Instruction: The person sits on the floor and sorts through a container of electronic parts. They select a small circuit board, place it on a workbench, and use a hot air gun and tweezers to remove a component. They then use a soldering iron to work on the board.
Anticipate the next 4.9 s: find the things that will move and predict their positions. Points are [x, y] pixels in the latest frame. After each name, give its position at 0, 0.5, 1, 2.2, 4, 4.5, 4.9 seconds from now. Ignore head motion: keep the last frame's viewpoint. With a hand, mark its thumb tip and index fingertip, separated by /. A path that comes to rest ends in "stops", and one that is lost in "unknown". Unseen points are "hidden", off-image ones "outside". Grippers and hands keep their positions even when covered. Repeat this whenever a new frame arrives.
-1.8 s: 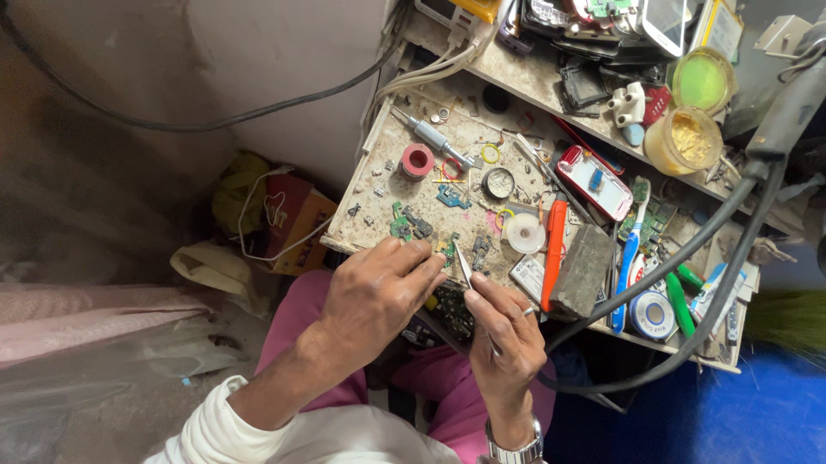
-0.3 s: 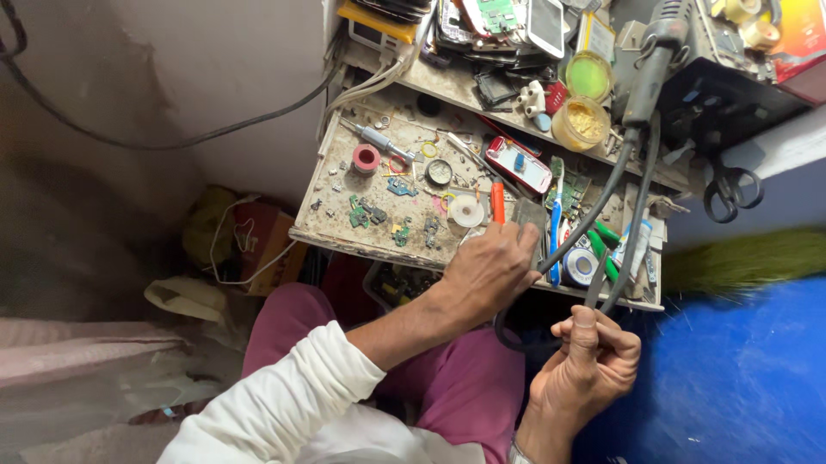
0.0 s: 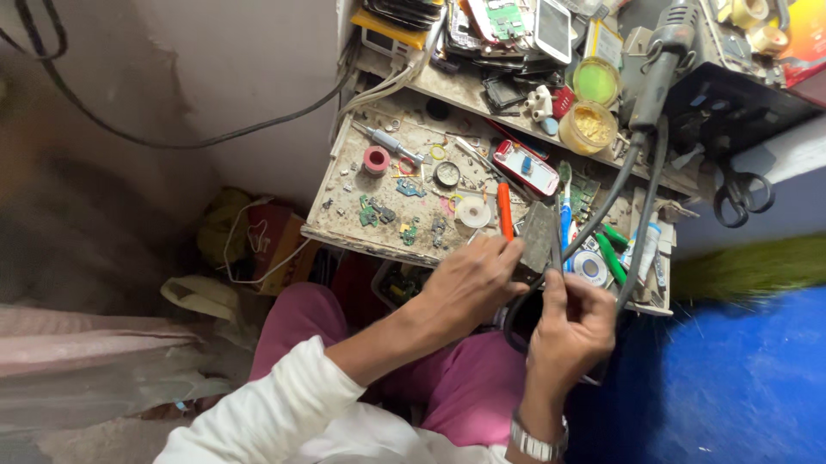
metal tweezers: [558, 251] [528, 214] [536, 219] stops
left hand: [521, 292]/[514, 251] [362, 301]/[354, 280] [352, 286]/[346, 265] [335, 299]/[328, 279] unknown
right hand: [553, 273]/[569, 277] [529, 232]/[541, 228] [525, 233]/[543, 225] [447, 187]/[441, 180] unknown

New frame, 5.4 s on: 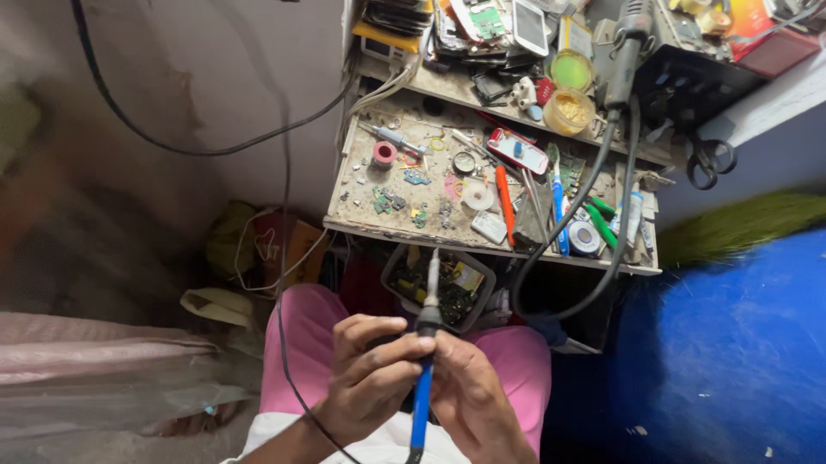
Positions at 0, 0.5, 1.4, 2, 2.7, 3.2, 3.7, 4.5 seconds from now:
blue-handled soldering iron: [427, 342] [415, 307] [391, 309] [396, 299] [397, 297] [394, 293] [393, 294] [406, 299]
orange utility knife: [506, 204] [506, 204] [514, 182] [533, 227] [476, 244] [464, 236] [469, 229] [467, 241]
left hand: [417, 362]/[406, 355] [387, 361]/[385, 326] [387, 330]/[393, 315] [391, 319]/[400, 304] [385, 306]/[403, 303] [378, 302]/[402, 304] [377, 300]/[403, 304] [410, 314]/[404, 304]
right hand: [445, 343]/[420, 342] [421, 304]/[417, 303] [506, 201]/[524, 208] [547, 247]/[538, 226] [474, 254]/[466, 222] [471, 240]/[459, 214] [467, 240]/[456, 218] [479, 241]/[468, 219]

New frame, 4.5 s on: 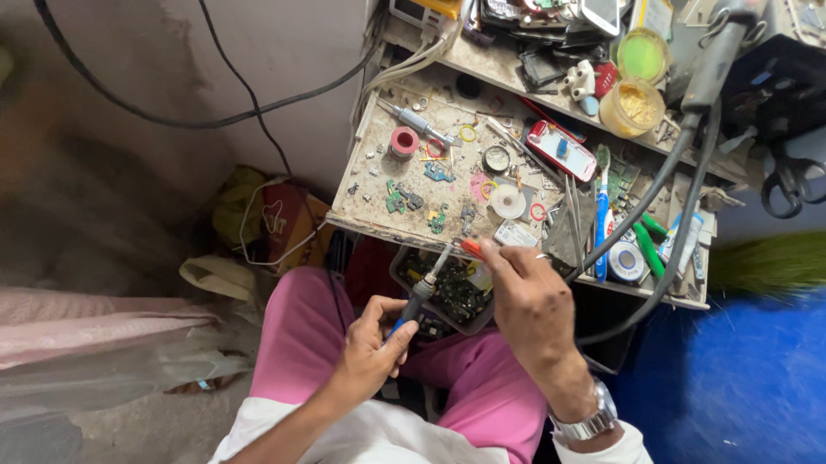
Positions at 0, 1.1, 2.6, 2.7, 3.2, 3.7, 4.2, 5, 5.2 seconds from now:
blue-handled soldering iron: [412, 308] [405, 304] [487, 276] [484, 257] [488, 236] [490, 233] [485, 230] [507, 263] [502, 281]
orange utility knife: [489, 256] [494, 243] [522, 213] stops
left hand: [414, 326]/[409, 312] [389, 309]/[412, 310] [424, 250]/[416, 236] [422, 237]/[418, 220] [427, 242]/[430, 222] [438, 233]/[431, 210] [441, 227]/[429, 215] stops
right hand: [505, 260]/[494, 234] [491, 251]/[486, 228] [469, 259]/[497, 251] [472, 248]/[502, 226] [476, 219]/[492, 203] [478, 222]/[492, 203] [473, 217]/[485, 199] [501, 248]/[507, 234] [497, 265]/[504, 251]

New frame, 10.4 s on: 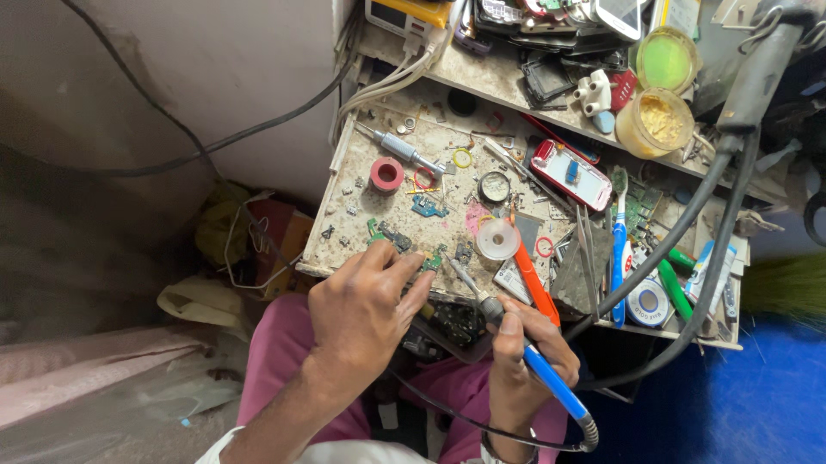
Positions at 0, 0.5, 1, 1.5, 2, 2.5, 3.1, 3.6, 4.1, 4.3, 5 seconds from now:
blue-handled soldering iron: [515, 335] [514, 334] [515, 333] [518, 339] [514, 337] [517, 338] [524, 340] [498, 367] [460, 378] stops
left hand: [430, 277]/[419, 260] [431, 278]/[425, 258] [432, 278]/[425, 255] [432, 278]/[427, 249] [433, 278]/[427, 254] [433, 278]/[429, 253] [431, 284]/[424, 255] [339, 317]/[329, 301] [318, 339]/[309, 327] [314, 327]/[306, 316] [350, 254]/[341, 243]
right hand: [512, 314]/[511, 304] [514, 312]/[516, 307] [509, 309]/[510, 306] [515, 314]/[516, 315] [508, 313]/[511, 312] [512, 315]/[514, 313] [522, 319]/[522, 312] [482, 354]/[497, 334] [442, 361]/[456, 346] stops

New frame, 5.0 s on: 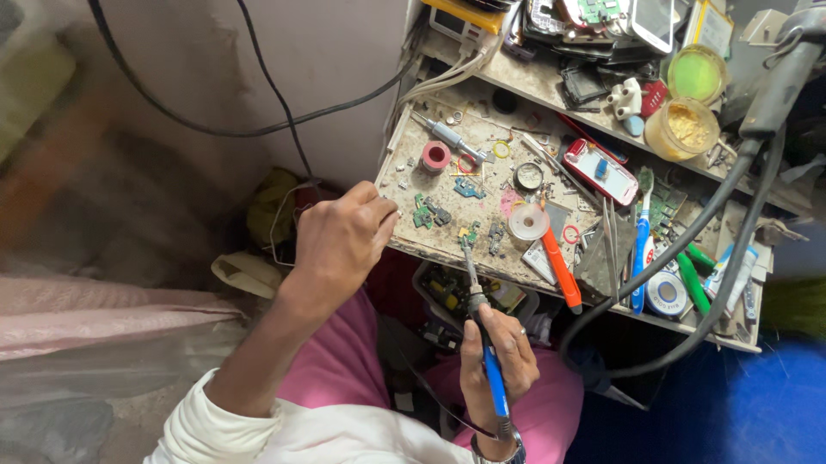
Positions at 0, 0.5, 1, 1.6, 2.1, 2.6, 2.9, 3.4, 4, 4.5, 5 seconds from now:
blue-handled soldering iron: [485, 336] [486, 334] [487, 332] [483, 330] [484, 290] [478, 286] [476, 286] [477, 287] [492, 291] [496, 293] [497, 295]
left hand: [401, 217]/[394, 208] [403, 216]/[399, 209] [396, 215]/[392, 209] [395, 229]/[395, 216] [400, 224]/[399, 214] [399, 224]/[400, 214] [400, 224]/[401, 214] [400, 224]/[400, 214] [392, 225]/[393, 213] [387, 230]/[387, 216] [387, 231]/[392, 217]
right hand: [469, 321]/[486, 305] [470, 320]/[487, 305] [469, 320]/[488, 303] [467, 317]/[486, 299] [471, 281]/[475, 261] [465, 275]/[470, 260] [463, 276]/[468, 261] [464, 274]/[469, 260] [478, 277]/[480, 262] [485, 280]/[487, 266] [486, 282]/[489, 268]

